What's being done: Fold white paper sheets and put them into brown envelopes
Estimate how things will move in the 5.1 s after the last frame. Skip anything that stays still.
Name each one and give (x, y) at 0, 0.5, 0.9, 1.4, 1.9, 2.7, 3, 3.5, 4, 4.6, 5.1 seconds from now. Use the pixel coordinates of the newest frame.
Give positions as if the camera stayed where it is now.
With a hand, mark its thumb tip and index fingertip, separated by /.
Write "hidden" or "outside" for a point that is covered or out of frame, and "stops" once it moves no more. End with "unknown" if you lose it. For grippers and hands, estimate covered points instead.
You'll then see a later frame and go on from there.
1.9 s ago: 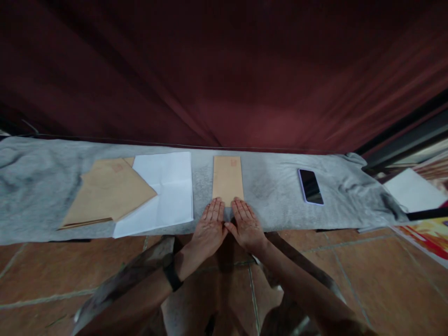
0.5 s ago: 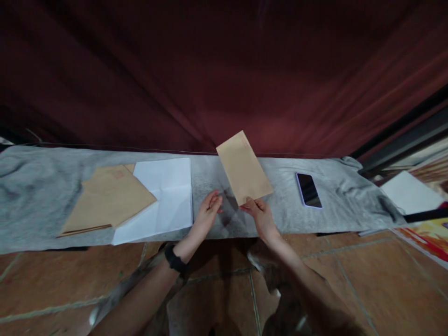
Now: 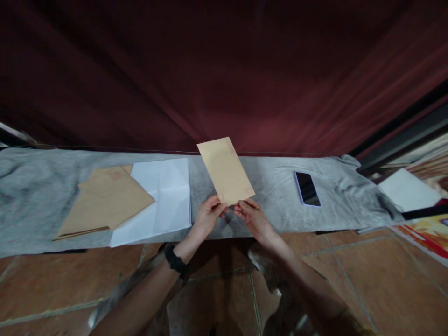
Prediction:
brown envelope: (225, 172) (231, 191) (231, 177) (231, 188) (231, 188) (239, 181) (273, 175) (279, 185) (281, 185) stops
left hand: (229, 204)/(228, 202) (226, 200)/(221, 205) (222, 207)/(219, 197) (220, 213)/(218, 196) (220, 213)/(218, 197) (239, 212)/(233, 199) (273, 203)/(262, 188) (273, 205)/(268, 191) (275, 207)/(271, 192) (275, 207)/(273, 193) (276, 214)/(280, 208)
right hand: (239, 203)/(239, 204) (244, 199)/(246, 200) (240, 205)/(242, 205) (242, 210)/(240, 197) (226, 232)/(227, 211) (258, 206)/(254, 203) (293, 201)/(288, 194) (301, 204)/(298, 202) (296, 202)/(293, 203) stops

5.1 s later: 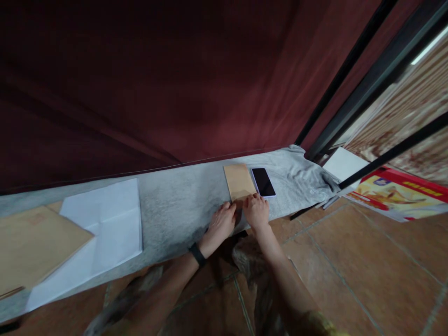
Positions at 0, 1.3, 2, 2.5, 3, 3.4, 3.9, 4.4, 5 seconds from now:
white paper sheet: (102, 230) (93, 234) (86, 238) (107, 222) (164, 205) (171, 204) (160, 192) (168, 193) (173, 206)
brown envelope: (38, 243) (30, 249) (23, 249) (16, 255) (26, 255) stops
left hand: (234, 215)/(238, 208) (81, 249)/(78, 235) (44, 261)/(55, 259) (44, 275)/(51, 270) (136, 218)/(134, 210) (147, 209)/(147, 205) (138, 193)/(146, 192) (135, 201)/(150, 193) (146, 221)/(164, 211)
right hand: (248, 199)/(248, 201) (144, 240)/(138, 241) (126, 248)/(127, 252) (153, 224)/(157, 225) (195, 216)/(203, 217) (187, 197)/(193, 196) (185, 193)/(187, 188) (197, 186)/(192, 179) (210, 207)/(196, 205)

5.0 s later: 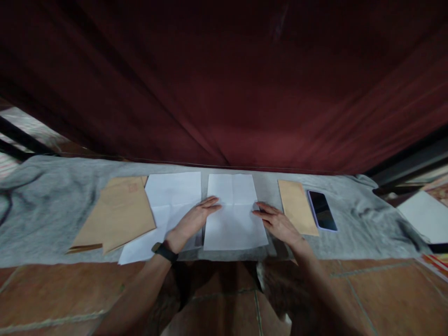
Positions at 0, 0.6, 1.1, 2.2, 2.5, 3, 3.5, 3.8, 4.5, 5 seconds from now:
left hand: (207, 214)/(223, 209) (214, 211)/(226, 209) (213, 210)/(226, 205) (234, 210)/(226, 194) (231, 212)/(225, 195) (245, 235)/(245, 221) (244, 239)/(248, 221) (244, 245)/(248, 225) (236, 247)/(237, 226) (226, 251)/(237, 232)
right hand: (264, 219)/(252, 213) (246, 210)/(240, 200) (236, 216)/(234, 202) (246, 207)/(246, 194) (255, 203)/(256, 192) (229, 212)/(222, 205) (221, 190)/(217, 181) (227, 179)/(224, 171) (251, 208)/(251, 195) (244, 239)/(241, 214)

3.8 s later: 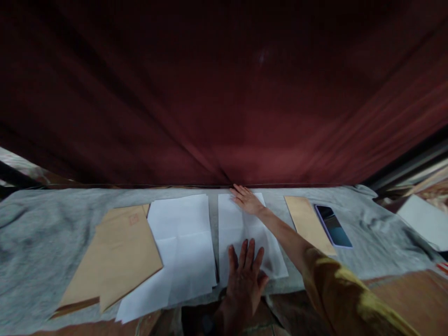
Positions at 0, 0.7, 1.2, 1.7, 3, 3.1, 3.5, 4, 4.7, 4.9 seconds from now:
white paper sheet: (247, 232) (246, 230) (247, 231) (249, 231) (256, 235) (255, 239) (251, 231) (252, 225) stops
left hand: (263, 275)/(265, 251) (254, 278)/(253, 253) (245, 285)/(255, 261) (235, 282)/(251, 259) (238, 259)/(237, 259) (238, 251)/(231, 262) (243, 242)/(237, 237) (235, 234)/(231, 241) (226, 231)/(225, 237) (226, 230)/(224, 235)
right hand: (235, 200)/(231, 191) (264, 230)/(262, 216) (264, 268)/(256, 239) (286, 255)/(266, 238) (283, 253)/(284, 253) unknown

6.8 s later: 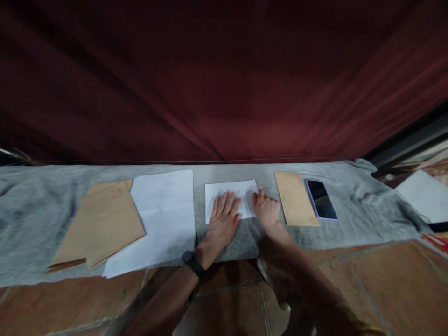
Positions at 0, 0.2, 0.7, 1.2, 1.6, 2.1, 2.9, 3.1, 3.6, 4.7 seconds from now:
left hand: (238, 214)/(240, 200) (239, 218)/(240, 202) (238, 218)/(238, 202) (232, 218)/(231, 201) (221, 215)/(216, 200) (237, 202)/(235, 188) (220, 203)/(219, 189) (222, 202)/(219, 187) (221, 202)/(210, 190) (231, 219)/(222, 202)
right hand: (257, 195)/(260, 196) (256, 196)/(260, 196) (249, 194)/(250, 190) (234, 204)/(233, 191) (244, 200)/(248, 187) (244, 201)/(247, 187) (223, 202)/(223, 189) (232, 198)/(232, 187) (250, 195)/(254, 183) (249, 197)/(250, 184)

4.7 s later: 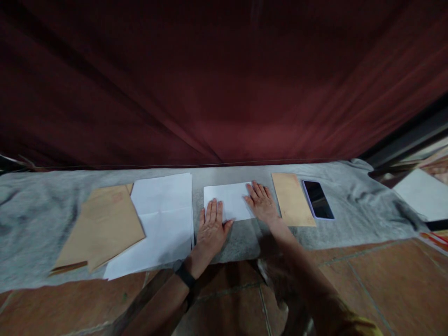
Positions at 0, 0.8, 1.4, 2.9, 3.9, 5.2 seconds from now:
white paper sheet: (230, 203) (233, 207) (231, 191) (235, 200) stops
left hand: (230, 221)/(221, 204) (213, 220)/(213, 208) (214, 221)/(227, 201) (218, 206)/(219, 211) (217, 200)/(216, 204) (216, 202)/(215, 205)
right hand: (247, 198)/(248, 186) (248, 192)/(248, 186) (252, 196)/(250, 196) (251, 204)/(254, 214) (251, 198)/(253, 203) (250, 196)/(255, 200)

